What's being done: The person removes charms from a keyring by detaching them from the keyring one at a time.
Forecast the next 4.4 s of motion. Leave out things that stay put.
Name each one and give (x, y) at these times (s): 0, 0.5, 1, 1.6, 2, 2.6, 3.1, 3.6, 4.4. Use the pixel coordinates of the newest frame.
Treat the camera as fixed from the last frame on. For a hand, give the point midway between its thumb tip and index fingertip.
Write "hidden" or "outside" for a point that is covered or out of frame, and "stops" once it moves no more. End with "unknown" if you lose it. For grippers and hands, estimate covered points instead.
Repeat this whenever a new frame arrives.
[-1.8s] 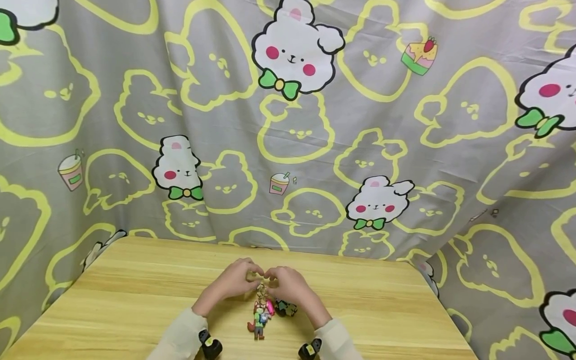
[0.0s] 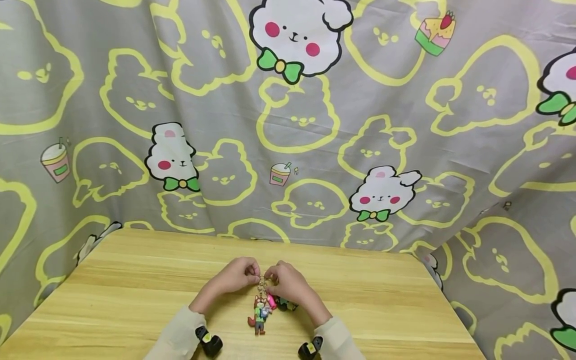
keyring with keys, fox charm and pink charm: (261, 305) (262, 304) (262, 303) (262, 300) (262, 269) (262, 270) (269, 279) (275, 273) (268, 270)
green and black figure charm: (285, 304) (287, 303) (287, 301) (276, 290) (274, 285) (282, 284) (285, 282) (293, 276) (288, 275)
left hand: (258, 281) (264, 274) (262, 275) (263, 277) (262, 258) (263, 253) (267, 257) (273, 252) (268, 249)
right hand: (265, 288) (264, 285) (267, 283) (268, 270) (270, 264) (272, 261) (271, 260) (280, 252) (279, 251)

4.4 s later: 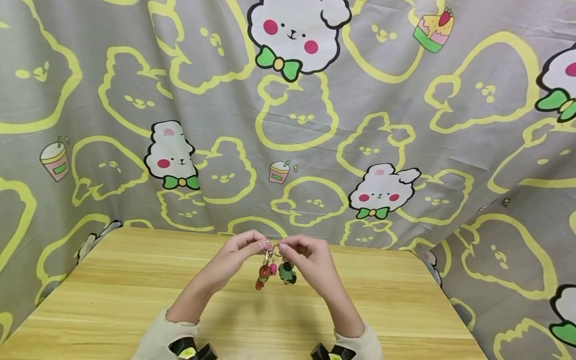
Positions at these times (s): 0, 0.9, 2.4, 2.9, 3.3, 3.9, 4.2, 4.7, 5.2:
green and black figure charm: (287, 272) (292, 272) (295, 273) (288, 277) (298, 277) (293, 278) stops

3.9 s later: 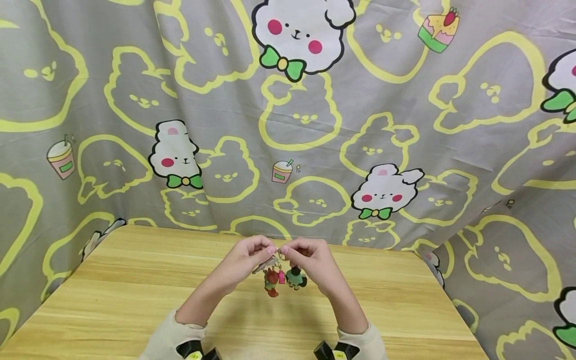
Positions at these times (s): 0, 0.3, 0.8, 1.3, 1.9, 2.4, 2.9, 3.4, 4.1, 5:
keyring with keys, fox charm and pink charm: (273, 273) (270, 269) (274, 273) (274, 271) (270, 265) (265, 265) (260, 267) stops
green and black figure charm: (296, 278) (292, 279) (297, 278) (293, 278) (292, 274) (291, 280) (295, 281) (300, 300) (300, 311) (299, 305)
left hand: (274, 254) (274, 247) (275, 250) (274, 250) (271, 244) (267, 246) (261, 250) stops
right hand: (281, 253) (280, 252) (281, 255) (279, 254) (282, 250) (285, 247) (289, 250) (290, 271) (291, 281) (292, 274)

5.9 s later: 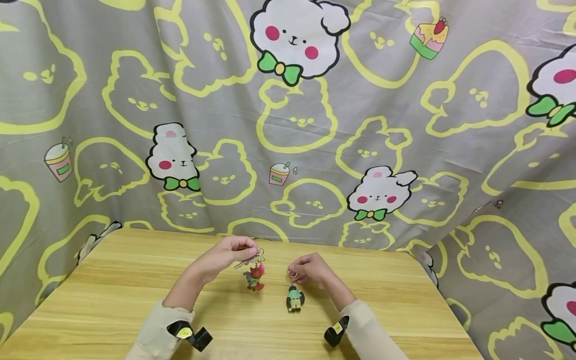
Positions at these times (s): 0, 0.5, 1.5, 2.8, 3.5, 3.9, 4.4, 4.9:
right hand: (288, 271) (291, 271) (292, 275) (292, 276) (290, 270) (273, 254) (262, 261) (268, 259)

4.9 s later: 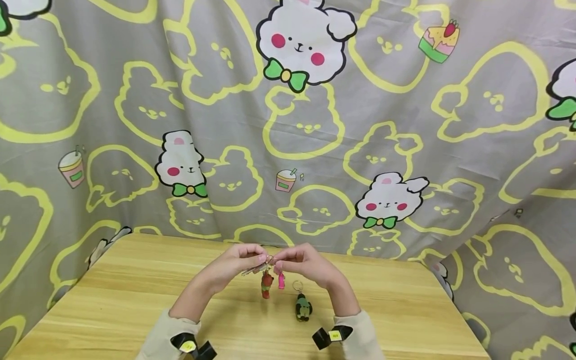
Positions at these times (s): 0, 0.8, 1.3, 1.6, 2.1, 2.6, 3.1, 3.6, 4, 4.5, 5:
right hand: (273, 267) (273, 260) (274, 262) (275, 259) (275, 256) (275, 256) (276, 250) (275, 252) (272, 256) (274, 255) (275, 251)

